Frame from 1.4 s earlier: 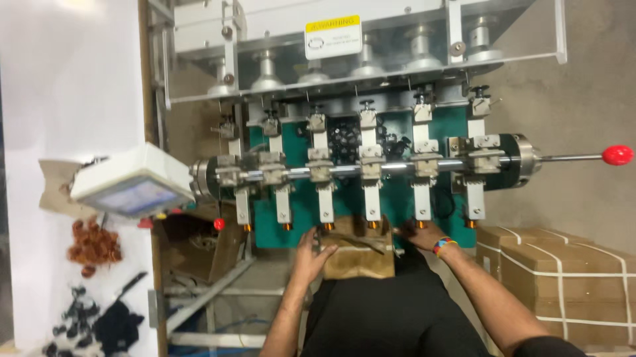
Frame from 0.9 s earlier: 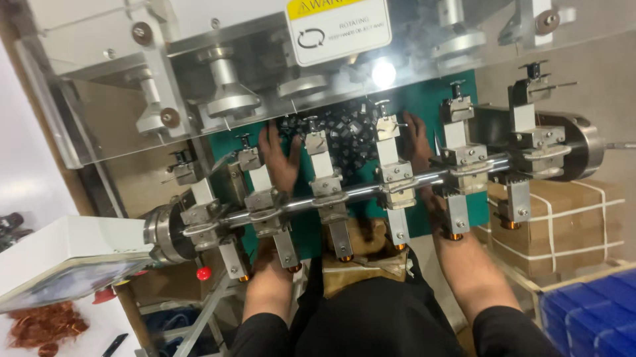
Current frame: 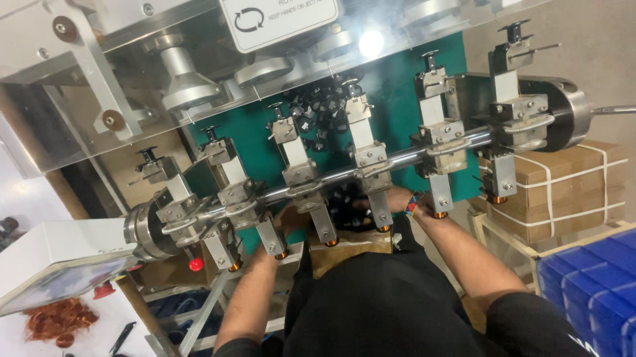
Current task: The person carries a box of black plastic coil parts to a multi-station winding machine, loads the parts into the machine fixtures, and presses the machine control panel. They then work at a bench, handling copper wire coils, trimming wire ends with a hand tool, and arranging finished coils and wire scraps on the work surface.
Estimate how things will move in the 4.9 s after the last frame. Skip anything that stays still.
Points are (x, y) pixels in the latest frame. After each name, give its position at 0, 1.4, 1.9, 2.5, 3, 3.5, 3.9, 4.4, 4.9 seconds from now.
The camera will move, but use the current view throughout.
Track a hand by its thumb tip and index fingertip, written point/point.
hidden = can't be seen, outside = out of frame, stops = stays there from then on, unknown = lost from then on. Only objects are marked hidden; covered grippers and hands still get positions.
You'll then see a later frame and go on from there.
pile of black plastic bobbins: (343, 198) (329, 158) (330, 177) (326, 197) (332, 174) (332, 166) (339, 176) (336, 182) (328, 185)
left hand: (313, 191)/(315, 174) (293, 134)/(295, 116) (298, 143)/(301, 127) (285, 157)/(288, 149) (269, 121)/(270, 112) (283, 123)/(271, 105) (265, 135)/(247, 118) (300, 167)/(290, 157) (325, 178)/(317, 154)
right hand: (354, 206)/(353, 187) (358, 118)/(359, 105) (345, 134)/(337, 129) (336, 195)/(329, 184) (339, 120)/(339, 103) (318, 126)/(315, 107) (322, 131)/(317, 108) (324, 150)/(320, 133) (321, 182)/(320, 150)

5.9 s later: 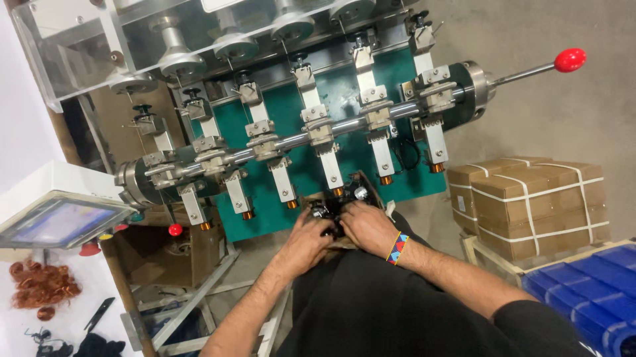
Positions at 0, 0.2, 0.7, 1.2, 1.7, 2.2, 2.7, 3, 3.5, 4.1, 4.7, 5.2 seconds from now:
small open cardboard box: (344, 213) (340, 228) (342, 234) (328, 238) (325, 233) stops
pile of black plastic bobbins: (336, 203) (333, 216) (336, 218) (323, 221) (325, 219) (325, 219) (319, 207) (309, 216) (310, 207) stops
left hand: (326, 253)/(328, 246) (324, 270)/(328, 267) (327, 282)/(329, 276) (317, 283)/(303, 249) (298, 193)/(293, 160) (327, 181)/(310, 138) (309, 217)/(303, 186) (306, 218)/(307, 198) (271, 194)/(272, 192) (282, 152)/(269, 140) (320, 147)/(313, 125) (300, 161)/(303, 150)
right hand: (344, 225)/(345, 219) (357, 215)/(357, 207) (376, 224)/(371, 200) (358, 228)/(357, 201) (365, 185)/(348, 140) (323, 154)/(318, 143) (334, 207)/(316, 186) (329, 232)/(314, 225) (349, 175)/(345, 155) (320, 173)/(313, 145) (329, 158)/(324, 134) (325, 158)/(325, 143)

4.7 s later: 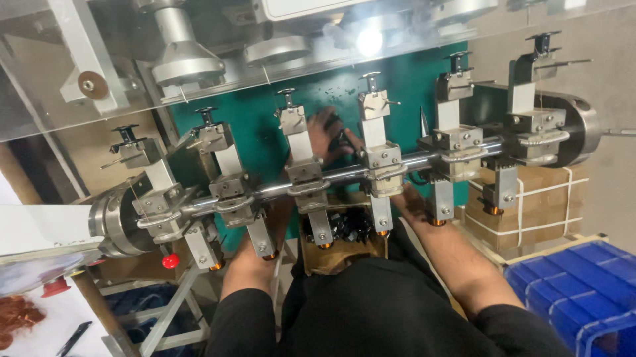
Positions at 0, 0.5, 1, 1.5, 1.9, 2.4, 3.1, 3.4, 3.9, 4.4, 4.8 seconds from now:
small open cardboard box: (344, 241) (344, 241) (332, 227) (329, 212) (365, 234) (502, 350) (624, 355) (616, 327) hidden hidden hidden
pile of black plastic bobbins: (343, 225) (343, 225) (338, 222) (326, 206) (357, 224) (472, 318) (558, 320) stops
left hand: (347, 149)/(340, 120) (326, 167)/(328, 152) (319, 256)/(314, 245) (308, 231)/(287, 206) (331, 249)/(340, 229) (536, 339)/(536, 329) outside (606, 344)/(609, 338) (401, 297)/(390, 293) (424, 263)/(420, 255) (380, 192)/(376, 181)
right hand: (369, 172)/(358, 138) (353, 162)/(353, 144) (376, 246)/(376, 223) (373, 199)/(367, 181) (422, 236)/(395, 224) outside outside (599, 318)/(627, 336) unknown

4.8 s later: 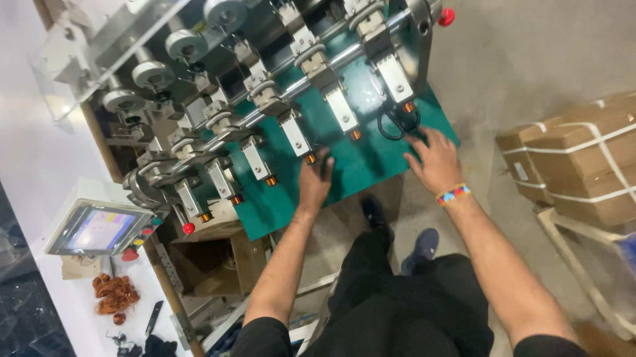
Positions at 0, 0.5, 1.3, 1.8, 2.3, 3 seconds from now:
black-handled scissors: (396, 117) (396, 117) (396, 117) (381, 134) (381, 140) (547, 262)
single black plastic bobbin: hidden hidden hidden hidden (303, 174) (347, 201)
left hand: (333, 159)/(328, 151) (261, 100)/(251, 91) (276, 27)/(240, 21) (262, 69)/(240, 54) (309, 174)/(301, 172) (369, 201)/(365, 190)
right hand: (409, 158)/(410, 138) (390, 154)/(393, 133) (387, 153)/(393, 134) (383, 155)/(395, 146) (392, 149)/(392, 138) (543, 280)/(575, 272)

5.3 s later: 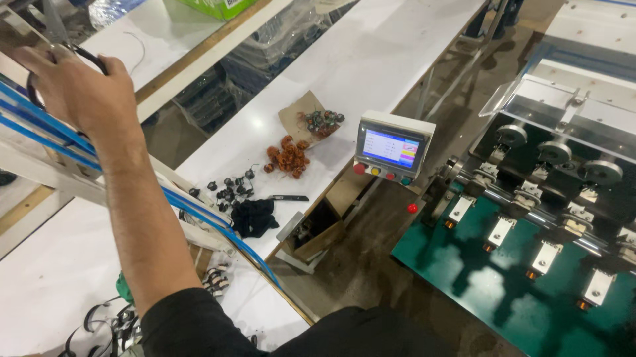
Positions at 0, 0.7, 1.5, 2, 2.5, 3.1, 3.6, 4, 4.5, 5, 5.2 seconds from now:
right hand: (435, 347)/(440, 346) outside outside outside (471, 298)/(471, 303) (460, 298)/(462, 305) (460, 313)/(462, 320) outside outside (441, 287)/(429, 275) (413, 274)/(408, 271)

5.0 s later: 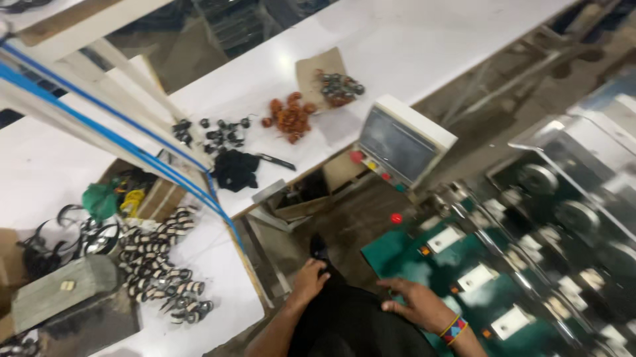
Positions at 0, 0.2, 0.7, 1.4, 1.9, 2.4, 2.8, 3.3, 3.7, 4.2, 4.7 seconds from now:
black cloth: (236, 170) (236, 170) (246, 157) (275, 195) (249, 223) (240, 193) (239, 191) (235, 201) (234, 203) (234, 198) (232, 193)
large open cardboard box: (303, 198) hidden hidden hidden hidden hidden (319, 243) (325, 237) (329, 233) (334, 229) (329, 235)
left hand: (331, 272)/(326, 262) (300, 202)/(296, 195) (253, 169)/(237, 152) (276, 190)/(281, 186) (251, 214)/(260, 218) (249, 194)/(239, 178) (253, 189)/(242, 175) (248, 202)/(238, 184) (247, 205)/(237, 185) (245, 198)/(237, 183) (244, 193)/(236, 180)
right hand: (389, 300)/(384, 284) (373, 275)/(371, 269) (302, 192)/(298, 184) (276, 195)/(269, 195) (255, 230)/(258, 245) (305, 230)/(314, 223) (303, 187)/(304, 201) (304, 176)/(304, 184) (315, 180)/(316, 185) (333, 220)/(335, 224) (328, 232)/(326, 236)

